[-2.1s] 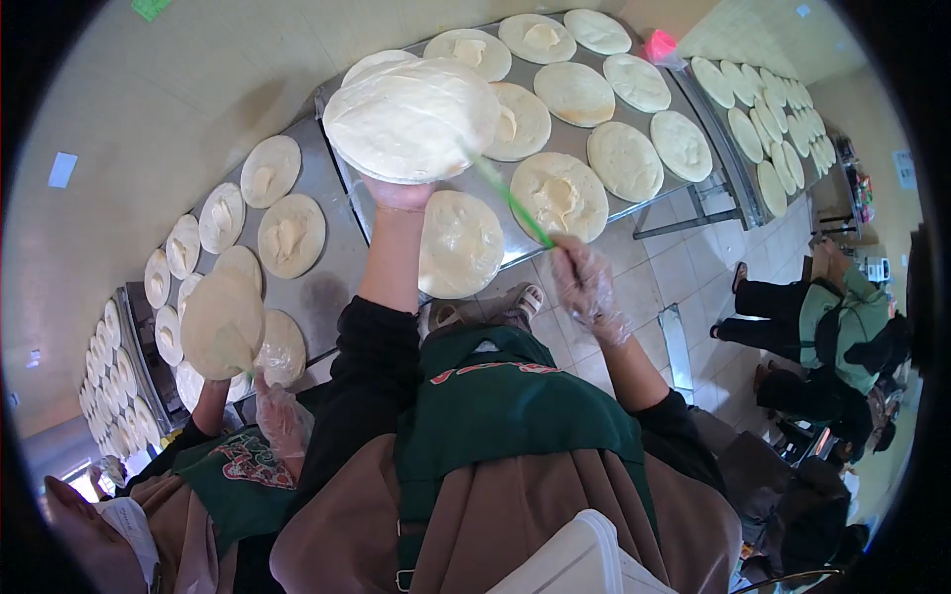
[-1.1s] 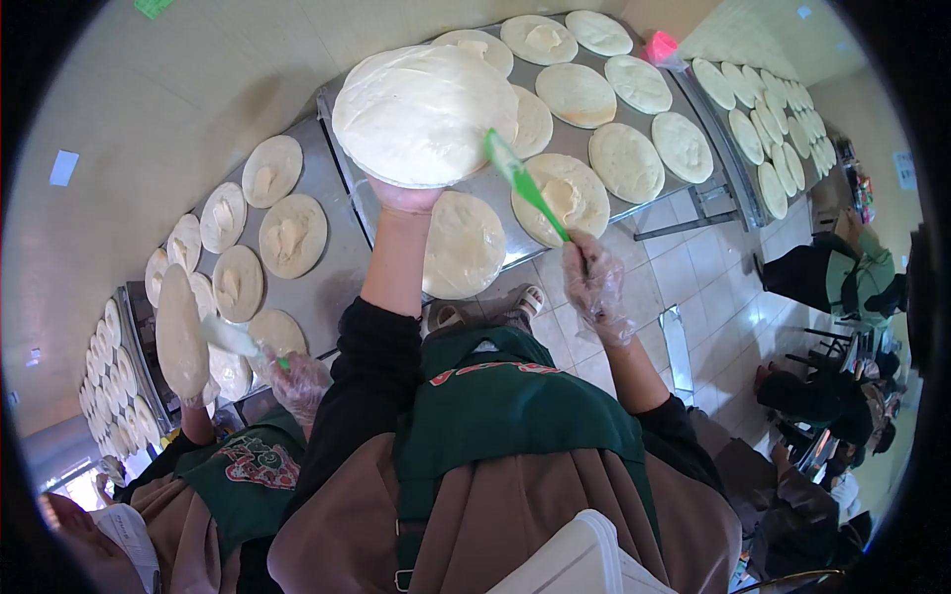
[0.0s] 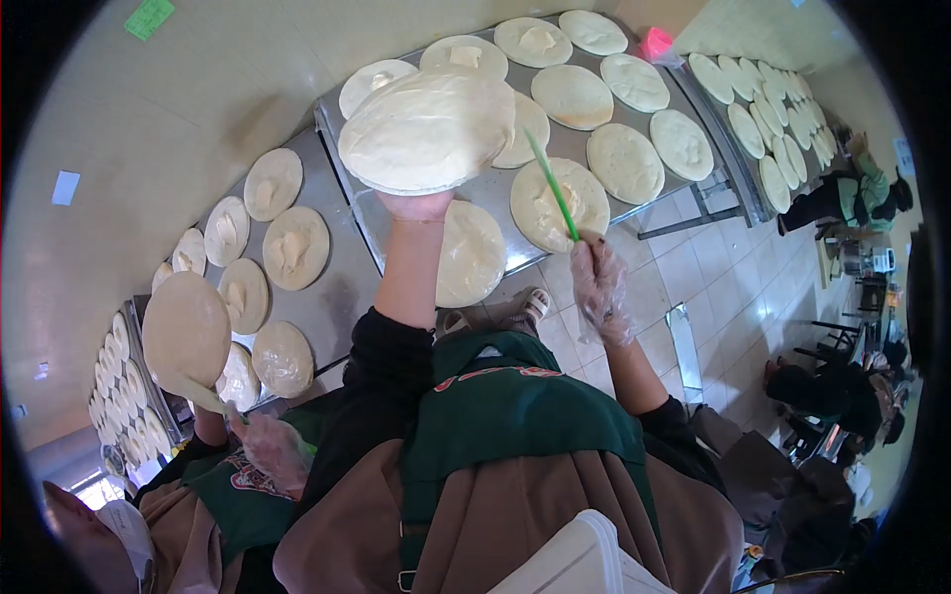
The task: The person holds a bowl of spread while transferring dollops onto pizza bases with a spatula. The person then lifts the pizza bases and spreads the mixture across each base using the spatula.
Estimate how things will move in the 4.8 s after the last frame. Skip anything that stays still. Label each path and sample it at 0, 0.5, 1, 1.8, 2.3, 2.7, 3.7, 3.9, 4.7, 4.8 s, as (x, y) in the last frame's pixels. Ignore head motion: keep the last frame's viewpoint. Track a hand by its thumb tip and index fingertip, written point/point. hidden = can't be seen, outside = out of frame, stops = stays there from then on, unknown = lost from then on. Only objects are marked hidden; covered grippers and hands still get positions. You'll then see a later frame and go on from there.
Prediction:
green spatula: (553, 184) (482, 232) (577, 178) (467, 157) (502, 134) (497, 91) (515, 183) (536, 195) (518, 241) (518, 261)
pizza base coated with spread: (426, 131) (425, 132) (422, 161) (462, 202) (435, 182) (409, 182) hidden hidden (468, 201) (466, 205)
left hand: (358, 138)/(397, 93) (375, 149)/(410, 109) (377, 165)/(406, 131) (412, 180)/(446, 161) (392, 174)/(424, 156) (363, 182)/(387, 160) unknown
right hand: (577, 248)/(573, 237) (536, 276)/(534, 260) (592, 243)/(577, 243) (533, 179)/(535, 177) (535, 172)/(522, 185) (535, 143)/(519, 143) (607, 200)/(594, 188) (626, 208)/(613, 198) (608, 243)/(594, 231) (603, 251)/(590, 241)

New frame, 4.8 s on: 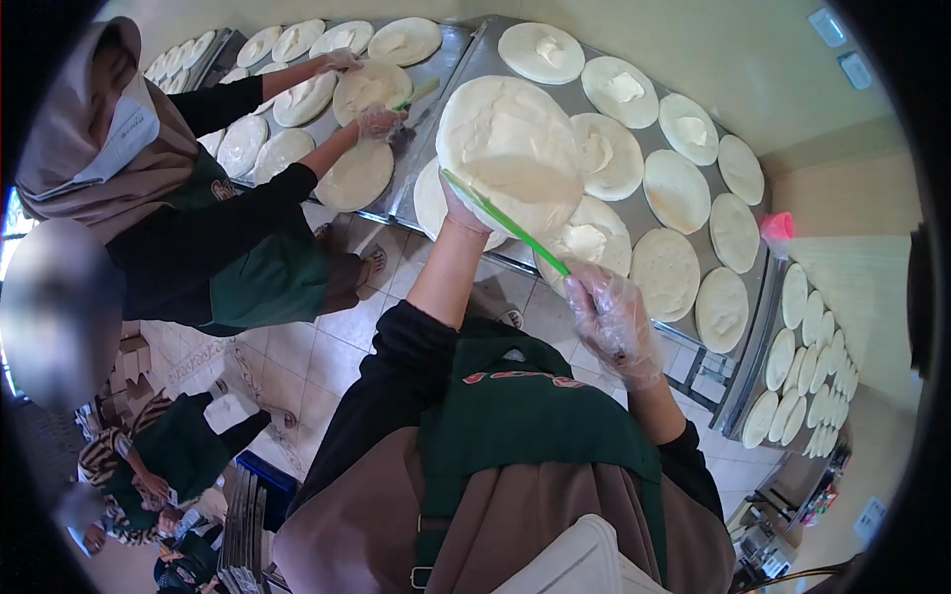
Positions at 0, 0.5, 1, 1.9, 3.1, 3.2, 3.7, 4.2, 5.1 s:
green spatula: (502, 220) (532, 146) (451, 111) (506, 52) (443, 159) (475, 141) (623, 158) (620, 168) (625, 207)
pizza base coated with spread: (510, 156) (473, 127) (480, 99) (459, 93) (471, 88) (471, 89) (501, 98) (509, 110) (507, 112)
left hand: (452, 137)/(492, 112) (428, 103)/(465, 87) (436, 75)/(479, 67) (417, 70)/(448, 56) (425, 65)/(465, 52) (422, 68)/(461, 54) (466, 73)/(499, 68) (451, 70)/(476, 85) (517, 27)/(510, 41)
right hand: (574, 280)/(571, 262) (567, 215)/(565, 206) (493, 164)/(500, 159) (545, 94)/(548, 99) (505, 207)/(504, 191) (520, 196)/(520, 179) (613, 224)/(608, 213) (607, 224)/(602, 216) (596, 247)/(591, 242)

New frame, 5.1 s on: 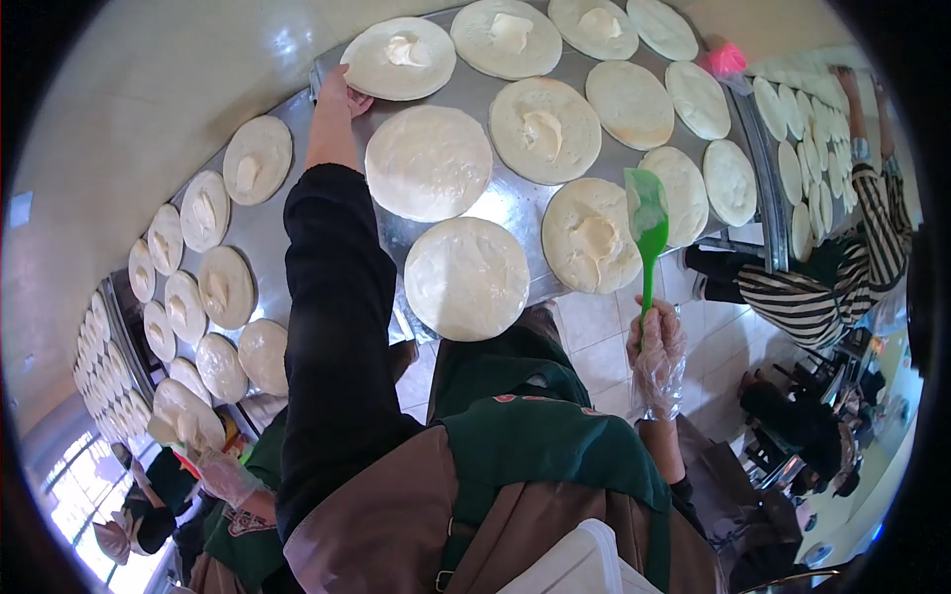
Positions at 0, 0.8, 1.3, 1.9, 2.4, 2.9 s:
green spatula: (649, 238) (666, 210) (678, 245) (696, 284) (713, 262) (677, 306)
pizza base with a dollop: (398, 58) (503, 118) (665, 245) (664, 258) (674, 275) (637, 241)
left hand: (348, 62)/(352, 79) (404, 123)/(435, 79) (582, 212)/(639, 182) (568, 229)/(620, 191) (584, 243)/(643, 204) (607, 223)/(610, 181)
right hand: (650, 311)/(638, 300) (682, 300)/(682, 282) (706, 306)/(706, 293) (716, 340)/(712, 329) (742, 311)/(741, 300) (698, 356)/(695, 346)

